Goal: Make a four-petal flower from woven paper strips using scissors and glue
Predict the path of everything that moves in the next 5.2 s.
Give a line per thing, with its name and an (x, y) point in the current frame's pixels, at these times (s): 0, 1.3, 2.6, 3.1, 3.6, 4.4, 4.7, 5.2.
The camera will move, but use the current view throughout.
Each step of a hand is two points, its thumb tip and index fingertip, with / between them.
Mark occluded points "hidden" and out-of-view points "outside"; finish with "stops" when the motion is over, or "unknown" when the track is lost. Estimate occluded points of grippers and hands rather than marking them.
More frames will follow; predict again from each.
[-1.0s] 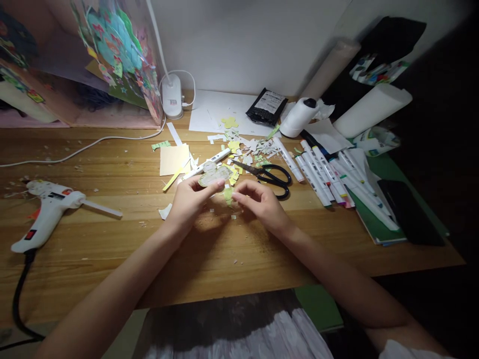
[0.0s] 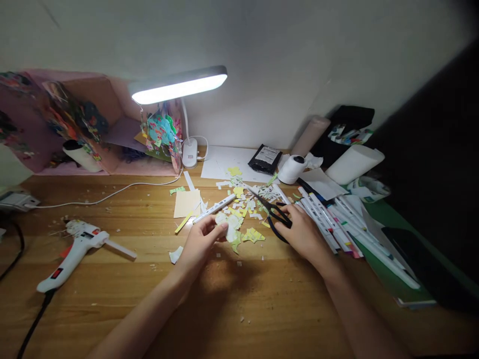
woven paper flower: (228, 225) (228, 227) (221, 223) (226, 223) (224, 227) (223, 228) (223, 227) (207, 224)
black scissors: (269, 209) (245, 247) (245, 250) (245, 249) (242, 253) (244, 254) (243, 254) (255, 263)
left hand: (233, 224)/(226, 229) (232, 223)/(223, 231) (221, 218)/(215, 227) (229, 221)/(225, 223) (229, 223)/(225, 228) (231, 222)/(222, 232) (232, 223)/(222, 231) (213, 226)/(206, 233)
right hand: (276, 221)/(276, 215) (253, 253)/(236, 271) (256, 268)/(242, 278) (262, 256)/(235, 274) (260, 271)/(235, 281) (264, 271)/(240, 283) (263, 275)/(241, 284) (285, 276)/(271, 293)

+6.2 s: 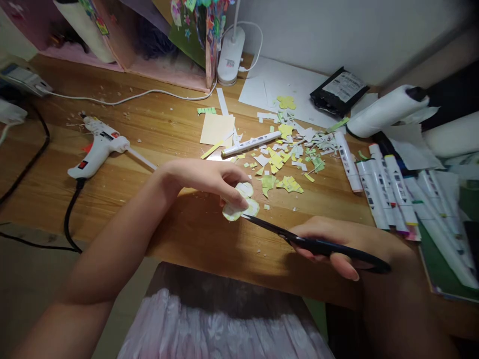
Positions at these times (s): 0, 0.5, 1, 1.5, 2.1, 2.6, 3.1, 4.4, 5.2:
woven paper flower: (240, 202) (240, 197) (240, 195) (242, 192) (243, 195) (243, 191) (255, 156) (275, 180) (270, 169)
black scissors: (296, 240) (293, 237) (294, 235) (292, 233) (292, 235) (292, 233) (330, 164) (325, 174) (317, 170)
left hand: (246, 210)/(244, 211) (245, 204)/(244, 204) (245, 200)/(248, 200) (246, 200)/(248, 201) (247, 204)/(247, 202) (247, 199)/(249, 198) (264, 157)/(248, 163) (289, 182)/(272, 186) (285, 165)/(270, 174)
right hand: (356, 270)/(318, 260) (330, 265)/(317, 256) (313, 268)/(314, 254) (353, 259)/(313, 256) (324, 264)/(313, 252) (330, 275)/(312, 253) (315, 173)/(302, 192) (287, 184)/(287, 189) (319, 176)/(281, 196)

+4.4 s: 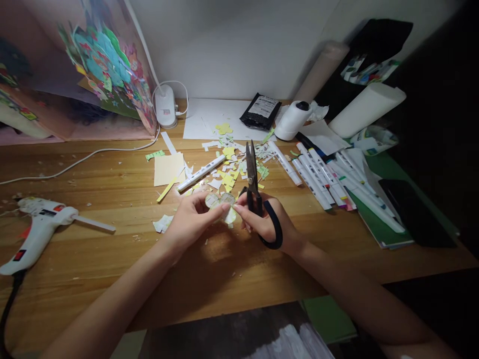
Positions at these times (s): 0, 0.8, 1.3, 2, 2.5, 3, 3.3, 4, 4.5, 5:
woven paper flower: (223, 205) (211, 201) (213, 207) (212, 207) (210, 207) (208, 207) (200, 203) (214, 209) (220, 209) (223, 204)
black scissors: (254, 191) (243, 192) (228, 218) (228, 219) (230, 221) (229, 220) (230, 220) (260, 186) stops
left hand: (232, 205)/(224, 211) (220, 195)/(215, 203) (218, 195)/(210, 206) (220, 197)/(210, 207) (219, 197)/(209, 207) (218, 197)/(206, 206) (213, 193)/(200, 201) (222, 199)/(220, 201) (229, 201)/(225, 201) (235, 208)/(229, 215)
right hand: (233, 207)/(237, 209) (248, 195)/(233, 218) (241, 227)/(227, 255) (244, 227)/(227, 257) (241, 231)/(227, 253) (240, 237)/(231, 254) (237, 243)/(235, 253) (260, 193)/(262, 187) (238, 213)/(236, 213) (243, 213)/(242, 208)

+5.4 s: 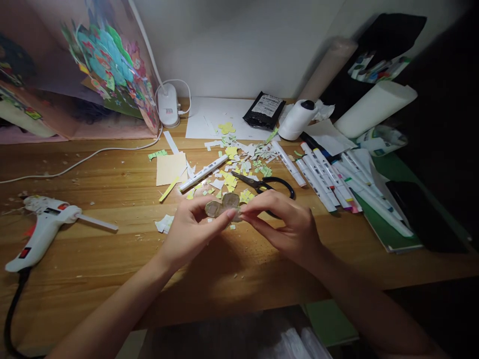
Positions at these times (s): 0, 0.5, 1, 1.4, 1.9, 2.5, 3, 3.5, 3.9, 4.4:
woven paper flower: (225, 207) (227, 209) (228, 213) (228, 216) (229, 215) (232, 220) (229, 210) (227, 208) (217, 197) (222, 202)
left hand: (238, 212)/(227, 223) (236, 215)/(233, 221) (236, 218)/(233, 224) (239, 221)/(232, 226) (242, 221)/(237, 225) (234, 209)/(229, 220) (238, 211)/(228, 222) (238, 211)/(230, 223) (228, 201)/(223, 210) (234, 207)/(230, 210)
right hand: (247, 216)/(244, 216) (245, 215)/(247, 214) (246, 213)/(246, 216) (246, 218)/(246, 223) (250, 208)/(248, 212) (240, 211)/(246, 216) (233, 225)/(240, 230) (232, 226)/(244, 232) (236, 220)/(246, 230) (237, 211)/(241, 218)

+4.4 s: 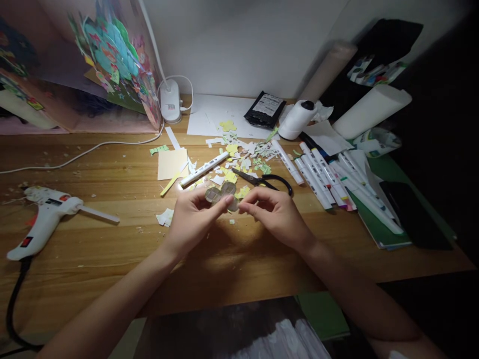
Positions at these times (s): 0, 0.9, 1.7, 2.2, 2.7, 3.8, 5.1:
woven paper flower: (223, 195) (203, 182) (198, 189) (196, 180) (200, 180) (204, 187) (207, 204)
black scissors: (260, 182) (258, 185) (233, 207) (247, 192) (247, 196) (253, 197) (247, 187)
left hand: (235, 200)/(231, 204) (218, 185)/(214, 185) (212, 182)/(208, 186) (207, 179)/(206, 181) (212, 185)/(209, 187) (218, 190)/(214, 193) (208, 187)/(206, 182)
right hand: (238, 204)/(241, 211) (268, 193)/(265, 184) (247, 218)/(224, 233) (239, 217)/(254, 197) (247, 207)/(257, 190) (254, 205)/(268, 192) (244, 202)/(253, 176)

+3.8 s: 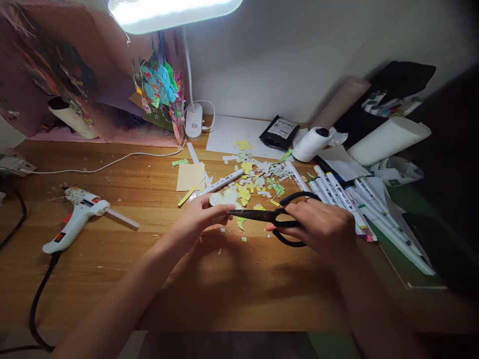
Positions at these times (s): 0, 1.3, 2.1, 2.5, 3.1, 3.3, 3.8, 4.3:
woven paper flower: (224, 201) (224, 218) (222, 217) (216, 211) (238, 215) (240, 211) stops
black scissors: (270, 216) (264, 206) (276, 192) (272, 195) stops
left hand: (238, 206)/(232, 208) (226, 202)/(223, 197) (222, 207)/(221, 197) (228, 212)/(220, 208) (245, 209)/(239, 207) (251, 215)/(247, 216) (254, 219)/(249, 223) (253, 220)/(249, 225)
right hand: (269, 224)/(284, 213) (259, 220)/(269, 195) (269, 204)/(278, 188) (270, 204)/(277, 194) (251, 222)/(250, 222) (254, 220)/(253, 219) (259, 226)/(259, 223) (259, 225)/(265, 218)

